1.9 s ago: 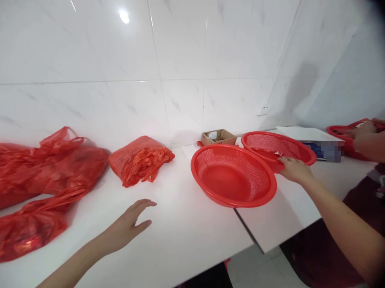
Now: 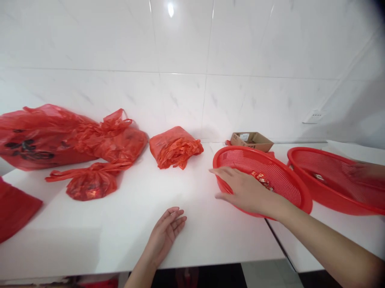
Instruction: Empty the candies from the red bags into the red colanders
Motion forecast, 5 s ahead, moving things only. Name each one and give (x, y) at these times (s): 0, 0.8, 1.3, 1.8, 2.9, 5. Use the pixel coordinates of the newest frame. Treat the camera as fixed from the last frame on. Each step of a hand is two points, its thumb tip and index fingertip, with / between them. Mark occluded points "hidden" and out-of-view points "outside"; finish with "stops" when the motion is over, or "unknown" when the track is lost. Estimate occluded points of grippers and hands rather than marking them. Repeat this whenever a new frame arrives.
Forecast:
red plastic bag: hidden (179, 200) (192, 183) (178, 224) (183, 222) (191, 238)
handful of red wrapped candies: (260, 179) (260, 179) (260, 179) (260, 179) (260, 179) (264, 190)
left hand: (176, 213)/(177, 209) (179, 182)/(185, 176) (188, 168)/(192, 166) (189, 167)/(188, 164) (137, 242)/(151, 220) (159, 229)/(155, 212)
right hand: (217, 192)/(211, 171) (184, 203)/(183, 208) (192, 196)/(191, 185) (189, 253)/(186, 262) (231, 225)/(212, 212) (253, 181)/(252, 177)

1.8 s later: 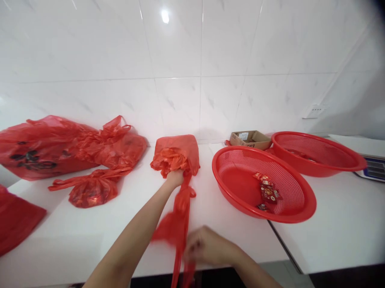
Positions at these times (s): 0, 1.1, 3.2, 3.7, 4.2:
red plastic bag: (178, 228) (182, 226) (190, 241) (204, 228) (193, 234)
handful of red wrapped candies: (268, 190) (268, 190) (264, 189) (209, 200) (198, 227)
left hand: (188, 170)/(188, 167) (137, 247)/(151, 225) (157, 234)/(154, 216) (176, 217)/(178, 206) (171, 233)/(166, 212)
right hand: (189, 257)/(186, 266) (230, 227)/(210, 215) (253, 181)/(252, 177) (212, 199)/(212, 191) (210, 210)/(212, 205)

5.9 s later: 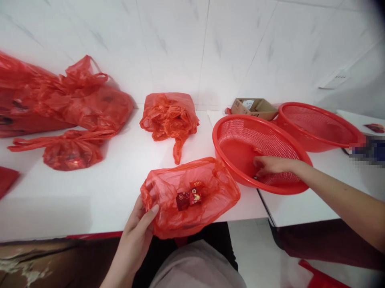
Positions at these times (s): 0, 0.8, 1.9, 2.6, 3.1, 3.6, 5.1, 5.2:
red plastic bag: (189, 198) (188, 198) (185, 199) (181, 193) (189, 189) (188, 190) (162, 209) (167, 192)
handful of red wrapped candies: (259, 168) (261, 168) (206, 177) (195, 183) (195, 183) (195, 183) hidden hidden
left hand: (160, 200)/(156, 181) (159, 200)/(154, 182) (156, 203)/(153, 184) (149, 208)/(120, 187) (166, 209)/(163, 198) (163, 200)/(157, 187) (198, 151)/(187, 160) (184, 134)/(182, 151)
right hand: (257, 172)/(257, 167) (257, 166)/(256, 165) (198, 192)/(201, 179) (203, 174)/(191, 170) (219, 195)/(211, 184) (213, 192)/(208, 184) unknown

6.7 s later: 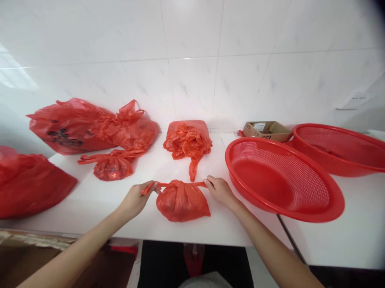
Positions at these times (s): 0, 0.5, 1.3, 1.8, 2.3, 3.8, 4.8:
red plastic bag: (182, 201) (184, 201) (185, 203) (192, 211) (194, 204) (185, 196) (165, 210)
left hand: (157, 181)/(159, 191) (171, 180)/(173, 182) (169, 189)/(167, 196) (181, 204)/(191, 197) (174, 192)/(186, 183) (167, 175)/(166, 177) (165, 195)/(165, 198)
right hand: (206, 179)/(212, 188) (197, 183)/(198, 185) (204, 184)/(207, 187) (201, 205)/(203, 201) (207, 194)/(207, 192) (206, 190)/(216, 200) (212, 190)/(215, 189)

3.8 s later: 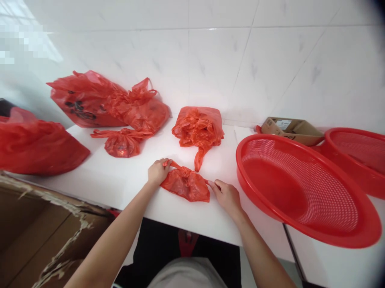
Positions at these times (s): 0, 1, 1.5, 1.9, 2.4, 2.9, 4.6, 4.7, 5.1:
red plastic bag: (186, 184) (163, 194) (118, 152) (114, 149) stops
red plastic bag: hidden hidden hidden hidden (196, 161) (191, 166) hidden hidden (220, 206)
left hand: (170, 161)/(170, 163) (165, 180)/(165, 183) (117, 147)/(117, 147) unknown
right hand: (209, 182)/(217, 194) (215, 183)/(218, 183) (214, 183)/(216, 184) (214, 183)/(215, 185) (215, 183)/(214, 186) (193, 173)/(192, 166) unknown

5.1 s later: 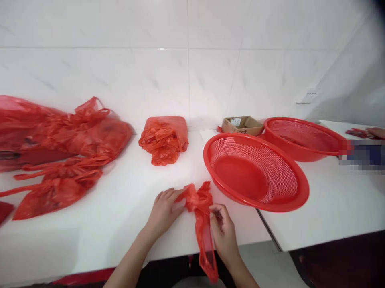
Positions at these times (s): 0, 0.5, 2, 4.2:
red plastic colander: (304, 138) (304, 138) (304, 138) (345, 157)
red plastic bag: (200, 216) (189, 211) (161, 187) (211, 222)
left hand: (184, 206)/(186, 192) (174, 192)/(176, 186) (144, 173)/(140, 176) (221, 192)/(216, 174)
right hand: (212, 213)/(209, 210) (193, 198)/(192, 200) (178, 184)/(169, 184) (328, 135)/(333, 130)

